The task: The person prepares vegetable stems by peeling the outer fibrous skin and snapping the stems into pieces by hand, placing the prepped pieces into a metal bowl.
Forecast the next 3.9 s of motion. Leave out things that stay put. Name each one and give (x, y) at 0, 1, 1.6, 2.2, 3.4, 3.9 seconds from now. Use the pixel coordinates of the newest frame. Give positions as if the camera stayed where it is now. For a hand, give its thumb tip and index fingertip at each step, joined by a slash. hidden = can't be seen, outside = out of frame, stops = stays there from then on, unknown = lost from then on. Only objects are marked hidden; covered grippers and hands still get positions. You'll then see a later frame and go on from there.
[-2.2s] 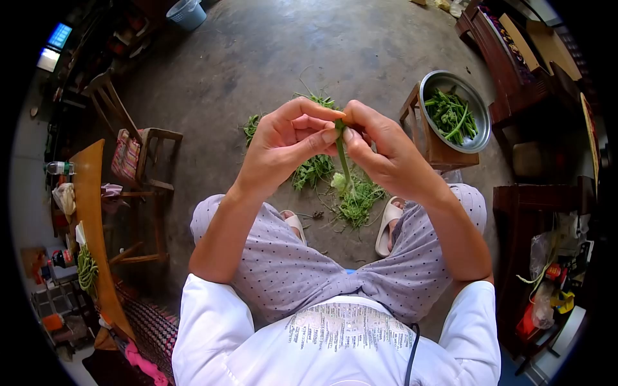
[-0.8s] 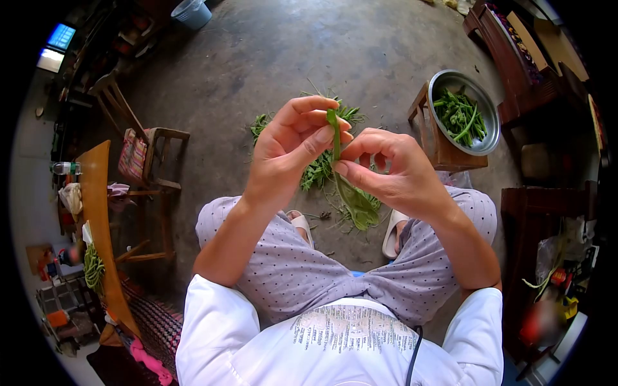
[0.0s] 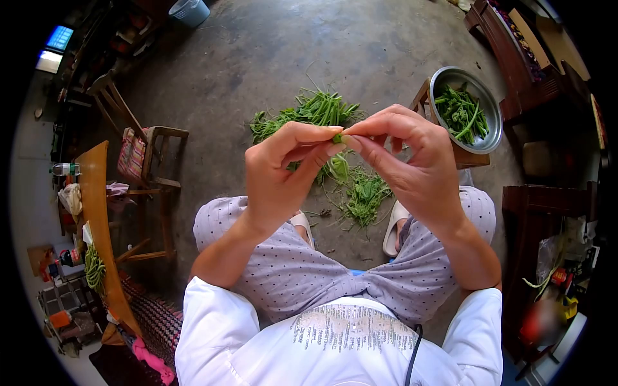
thin green stem with a leafy tip: (338, 154) (331, 131) (343, 160) (339, 151) (329, 148) (331, 148)
left hand: (333, 146)/(334, 130) (273, 113)/(281, 98) (316, 137)/(327, 115) (331, 147)/(336, 120) (289, 117)/(297, 95) (302, 128)/(312, 105)
right hand: (356, 143)/(353, 133) (426, 111)/(400, 107) (367, 150)/(366, 137) (353, 141)/(352, 130) (371, 161)/(358, 153) (462, 131)/(435, 125)

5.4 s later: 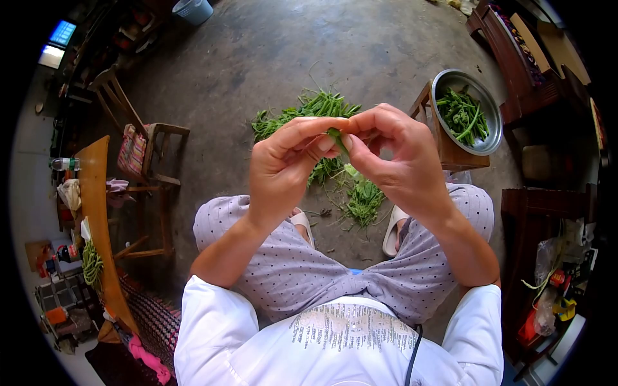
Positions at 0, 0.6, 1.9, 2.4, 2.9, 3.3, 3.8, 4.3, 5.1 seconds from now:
thin green stem with a leafy tip: (344, 152) (348, 148) (342, 138) (342, 139) (345, 128) (334, 124) (328, 140) (346, 154) (346, 152)
left hand: (329, 143)/(340, 122) (314, 129)/(325, 114) (328, 135)/(319, 114) (332, 141)/(323, 116) (325, 132)/(306, 99) (282, 112)/(265, 90) (272, 119)/(261, 92) (322, 137)/(304, 104) (320, 135)/(299, 99)
right hand: (350, 140)/(346, 132) (352, 134)/(343, 135) (353, 139)/(350, 130) (353, 144)/(354, 134) (358, 129)/(365, 119) (387, 124)/(385, 123) (383, 150)/(375, 133) (355, 147)/(354, 135) (351, 140)/(353, 124)

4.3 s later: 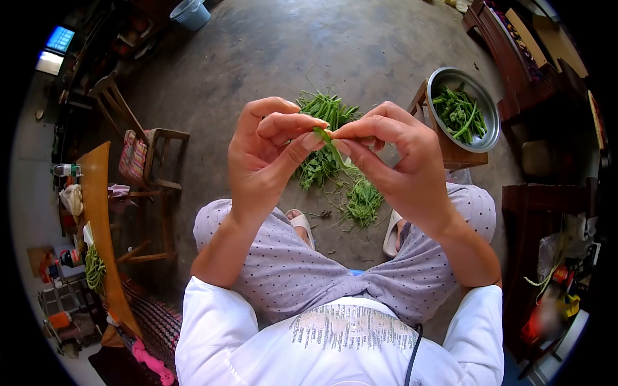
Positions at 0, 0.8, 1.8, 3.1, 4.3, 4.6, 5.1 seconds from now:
thin green stem with a leafy tip: (336, 154) (335, 152) (323, 111) (289, 119) (295, 113) (289, 119) (285, 130)
left hand: (311, 138)/(293, 106) (309, 136)/(288, 101) (253, 102)/(259, 81) (238, 91)/(239, 87) (228, 94)/(233, 91) (226, 97)/(233, 92) (237, 101)/(236, 101)
right hand: (344, 147)/(343, 135) (340, 140)/(342, 124) (329, 158)/(321, 147) (311, 157)/(318, 139) (324, 146)/(310, 148) (345, 124)/(327, 141) (356, 166)/(341, 151)

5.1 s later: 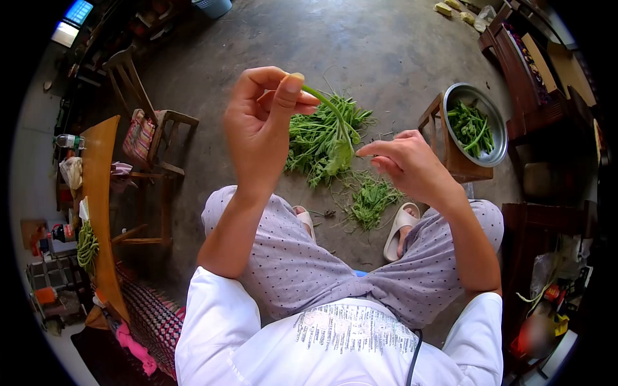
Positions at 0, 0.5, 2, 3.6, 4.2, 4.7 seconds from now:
thin green stem with a leafy tip: (336, 114) (368, 133) (370, 148) (374, 129) (385, 142) (384, 149)
left hand: (295, 76)/(289, 78) (326, 87)/(323, 88) (359, 115)/(359, 105) (362, 113)/(359, 107) (364, 116)/(362, 101) (360, 115)/(357, 103)
right hand: (381, 164)/(368, 148) (397, 120)/(390, 108) (379, 133)/(384, 130) (384, 126)/(383, 120) (388, 121)/(386, 113) (391, 123)/(376, 122)

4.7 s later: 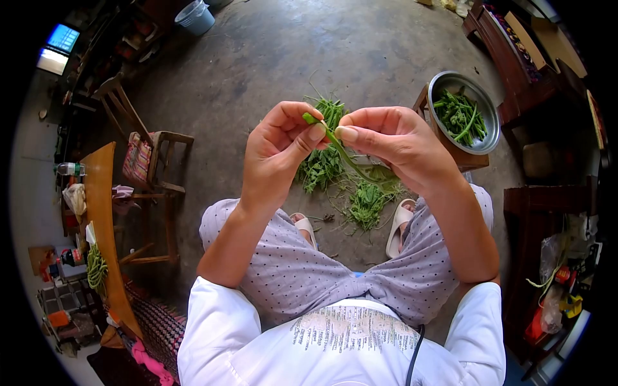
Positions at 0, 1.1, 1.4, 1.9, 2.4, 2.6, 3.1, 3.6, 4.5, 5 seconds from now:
thin green stem with a leafy tip: (346, 156) (330, 145) (328, 145) (328, 149) (330, 150) (332, 149) (323, 146) (318, 145) (304, 145) (326, 150)
right hand: (347, 131)/(337, 131) (342, 144)/(340, 137) (343, 144)/(341, 136) (340, 139)/(337, 128) (337, 137)/(336, 127) (337, 139)/(337, 133) (355, 129)/(339, 130) (337, 165)/(333, 143) (373, 167)/(360, 152) (355, 155)/(354, 147)

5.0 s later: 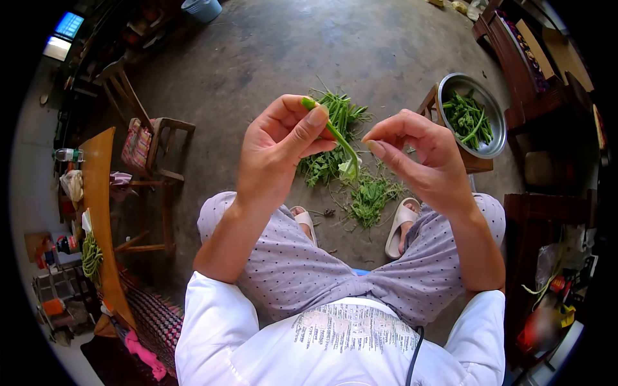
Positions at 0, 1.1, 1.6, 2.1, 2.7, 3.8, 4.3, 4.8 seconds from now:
thin green stem with a leafy tip: (343, 143) (355, 152) (348, 141) (343, 134) (417, 134) hidden hidden hidden
thick green stem with leaves: hidden hidden hidden hidden hidden (328, 130) (325, 101) (363, 84)
left hand: (315, 111)/(316, 108) (340, 121)/(332, 116) (344, 118)/(334, 118) (314, 101)/(313, 104) (334, 101)/(331, 90) (337, 128)/(330, 129) (320, 78)/(320, 81) (343, 91)/(369, 70)
right hand: (373, 151)/(372, 141) (364, 140)/(363, 133) (358, 142)/(361, 135) (387, 129)/(380, 110) (425, 123)/(423, 121) (416, 166)/(410, 143) (421, 127)/(419, 114) (417, 105)/(414, 82)

